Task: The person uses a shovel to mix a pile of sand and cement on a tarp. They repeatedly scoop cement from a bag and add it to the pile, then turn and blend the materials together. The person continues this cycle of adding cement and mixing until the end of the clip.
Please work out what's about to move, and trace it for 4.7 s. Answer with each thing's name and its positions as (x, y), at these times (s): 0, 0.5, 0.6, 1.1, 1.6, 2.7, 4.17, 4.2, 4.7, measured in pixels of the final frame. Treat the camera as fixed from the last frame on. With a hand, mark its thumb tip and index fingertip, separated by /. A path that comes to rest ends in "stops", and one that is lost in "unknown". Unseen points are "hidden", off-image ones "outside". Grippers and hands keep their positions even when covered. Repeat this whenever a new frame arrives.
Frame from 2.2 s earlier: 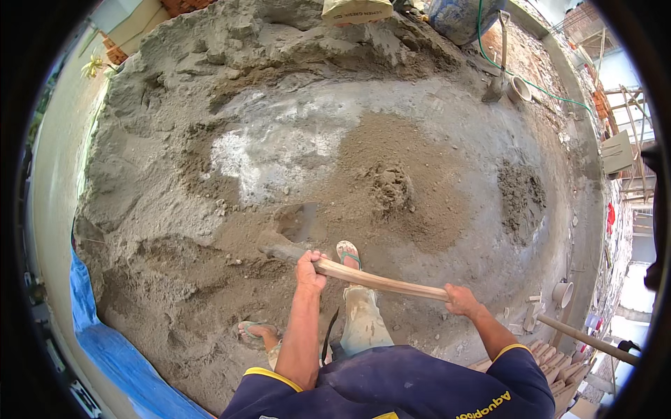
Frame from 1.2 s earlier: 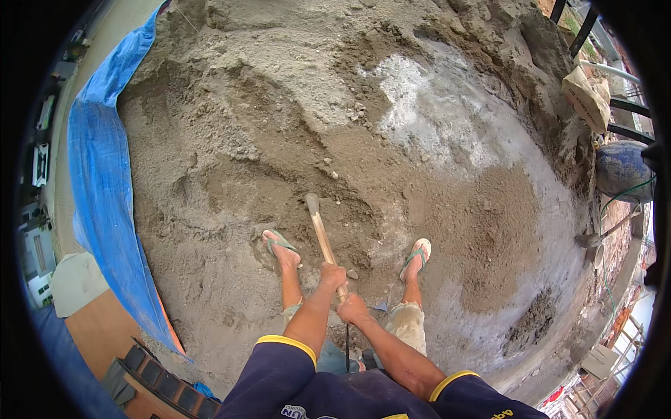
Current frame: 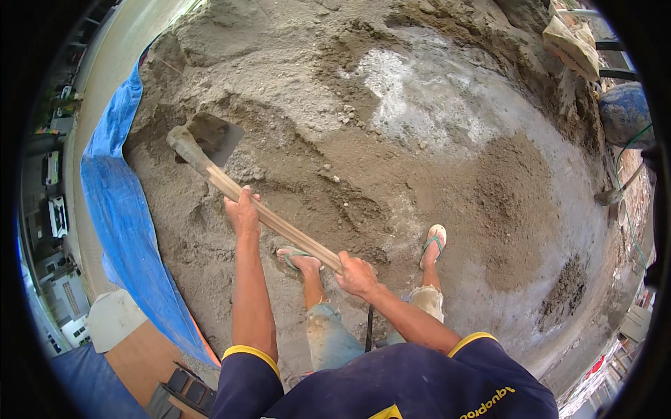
wooden-handled hoe-style shovel: (233, 191) (304, 225) (317, 227) (339, 249) (498, 269) (322, 268) (350, 264) (352, 263) (508, 256)
left hand: (247, 187)/(238, 187) (331, 255)/(316, 253) (343, 255)/(329, 253) (355, 257)/(352, 258) (469, 247)/(466, 245) (341, 274)/(339, 276) (352, 256)/(351, 258) (352, 254)/(352, 256) (488, 239)/(486, 241)
right hand: (334, 273)/(343, 263) (341, 295)/(348, 290) (354, 298)/(360, 294) (370, 297)/(371, 293) (566, 321)/(569, 312) (383, 322)/(389, 314) (394, 318)/(403, 310) (404, 319)/(413, 310) (595, 301)/(595, 297)

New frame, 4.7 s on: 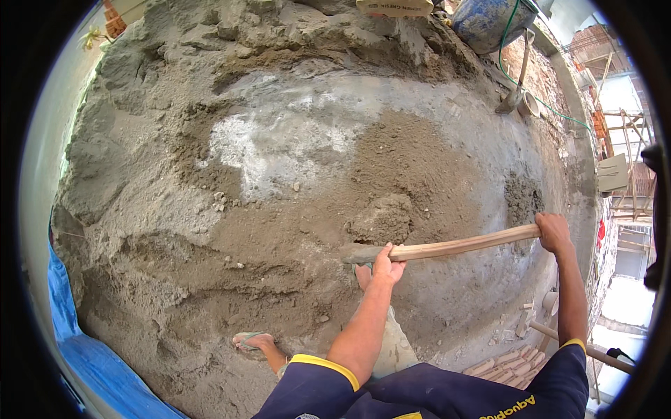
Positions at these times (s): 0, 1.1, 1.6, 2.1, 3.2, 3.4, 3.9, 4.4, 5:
wooden-handled hoe-style shovel: (414, 251) (253, 300) (292, 304) (415, 277) (245, 295) (268, 311) (285, 319) (421, 256) (150, 297)
left hand: (387, 246)/(389, 247) (281, 313)/(273, 315) (289, 291)/(291, 292) (388, 267)/(385, 266) (265, 300)/(256, 305) (292, 320)/(283, 324) (285, 308)/(285, 309) (389, 247)/(389, 248) (152, 289)/(152, 292)
right hand: (542, 228)/(540, 225) (304, 350)/(310, 341) (349, 330)/(354, 320) (531, 276)/(531, 271) (302, 337)/(307, 331) (322, 356)/(327, 350) (330, 350)/(335, 345) (536, 257)/(535, 253) (259, 324)/(259, 314)

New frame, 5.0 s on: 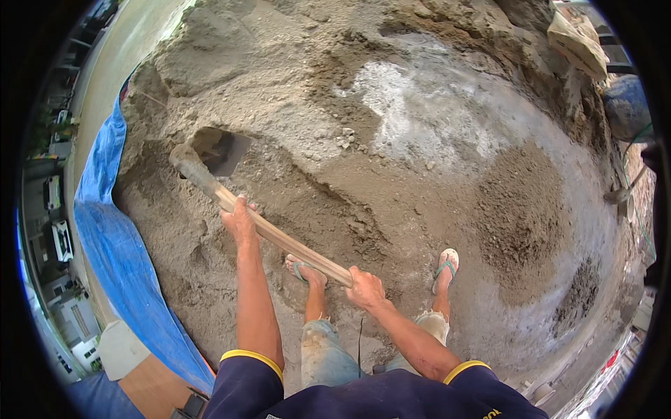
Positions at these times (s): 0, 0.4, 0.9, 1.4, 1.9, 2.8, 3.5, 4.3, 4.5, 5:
wooden-handled hoe-style shovel: (233, 203) (305, 244) (316, 259) (308, 227) (321, 257) (352, 289) (555, 298) (390, 386) (395, 380) (443, 328)
left hand: (242, 196)/(238, 199) (317, 250)/(308, 253) (335, 267)/(324, 269) (321, 233)/(311, 237) (335, 266)/(325, 270) (372, 289)/(372, 291) (522, 257)/(518, 258) (296, 357)/(300, 356) (340, 368)/(345, 366) (421, 329)/(428, 322)
right hand: (349, 289)/(354, 278) (364, 310)/(368, 305) (377, 334)/(384, 326) (356, 299)/(362, 294) (371, 334)/(377, 331) (377, 367)/(392, 362) (599, 351)/(600, 346) (531, 340)/(531, 332) (543, 302)/(539, 298) (504, 213)/(493, 200)

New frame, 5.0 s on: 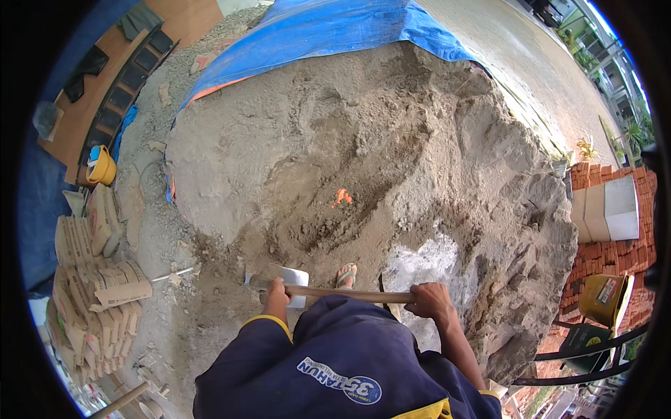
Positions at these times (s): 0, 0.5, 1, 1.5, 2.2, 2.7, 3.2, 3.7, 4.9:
wooden-handled hoe-style shovel: (304, 291) (322, 298) (308, 287) (123, 221) (255, 185) (238, 193) (315, 280) (357, 382) (117, 273)
left hand: (279, 277)/(281, 283) (293, 288)/(295, 294) (283, 282)/(286, 287) (47, 235)/(54, 243) (273, 178)/(274, 187) (250, 180)/(256, 183) (305, 278)/(309, 272) (361, 401)/(360, 399) (116, 241)/(120, 259)
right hand: (412, 305)/(416, 299) (434, 287)/(434, 280) (425, 256)/(423, 251) (262, 217)/(258, 203) (297, 181)/(300, 174) (259, 183)/(260, 185) (307, 261)/(301, 255) (302, 293)/(295, 308) (191, 209)/(182, 202)

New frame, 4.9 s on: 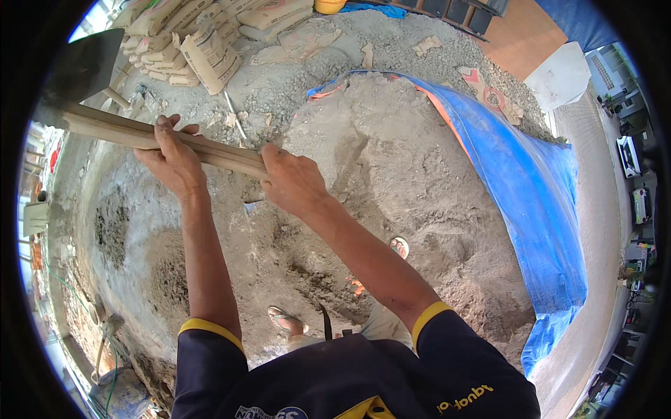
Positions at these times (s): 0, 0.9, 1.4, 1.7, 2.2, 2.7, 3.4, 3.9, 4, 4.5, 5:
wooden-handled hoe-style shovel: (136, 134) (335, 227) (238, 323) (204, 344) (223, 334) (254, 148) (342, 204) (352, 214) (354, 211) (310, 262) (210, 334)
left hand: (165, 118)/(156, 126) (366, 221)/(375, 217) (239, 307)/(245, 305) (189, 339)/(192, 339) (198, 321)/(200, 323) (266, 141)/(256, 142) (354, 217)/(342, 216) (364, 232)/(349, 231) (367, 230)/(358, 222) (336, 246)/(340, 250) (212, 319)/(220, 315)
right hand: (270, 179)/(275, 163) (368, 246)/(371, 242) (266, 322)/(263, 312) (265, 322)/(258, 316) (313, 354)/(318, 339) (339, 237)/(345, 227) (368, 265)/(373, 261) (369, 275)/(376, 273) (370, 263)/(377, 263) (337, 278)/(340, 276) (217, 355)/(219, 339)

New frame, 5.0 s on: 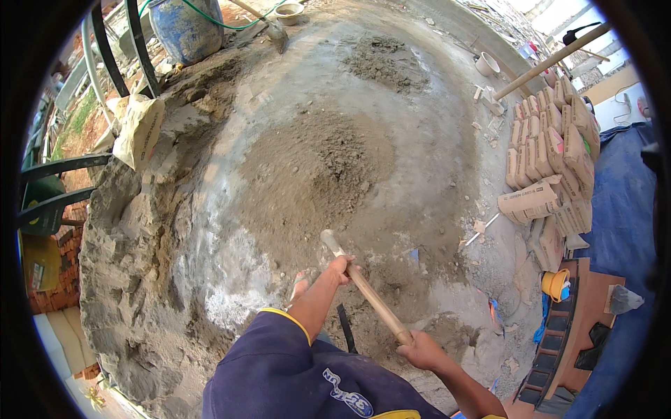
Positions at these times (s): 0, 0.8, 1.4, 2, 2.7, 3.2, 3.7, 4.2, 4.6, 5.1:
wooden-handled hoe-style shovel: (358, 279) (357, 257) (457, 332) (411, 343) (378, 365) (363, 324) (362, 226) (369, 262) (395, 359) (462, 355)
left hand: (352, 257)/(351, 261) (362, 221)/(359, 225) (471, 323)/(468, 317) (401, 353)/(399, 343) (380, 385)/(374, 386) (373, 318)/(367, 323) (370, 194)/(367, 199) (377, 237)/(375, 240) (408, 350)/(404, 351) (447, 369)/(449, 360)
right hand: (400, 350)/(407, 343) (372, 353)/(381, 347) (405, 385)/(411, 385) (380, 376)/(381, 377) (366, 389)/(364, 390) (364, 366)/(367, 368) (373, 334)/(382, 320) (372, 362)/(378, 356) outside (415, 382)/(417, 384)

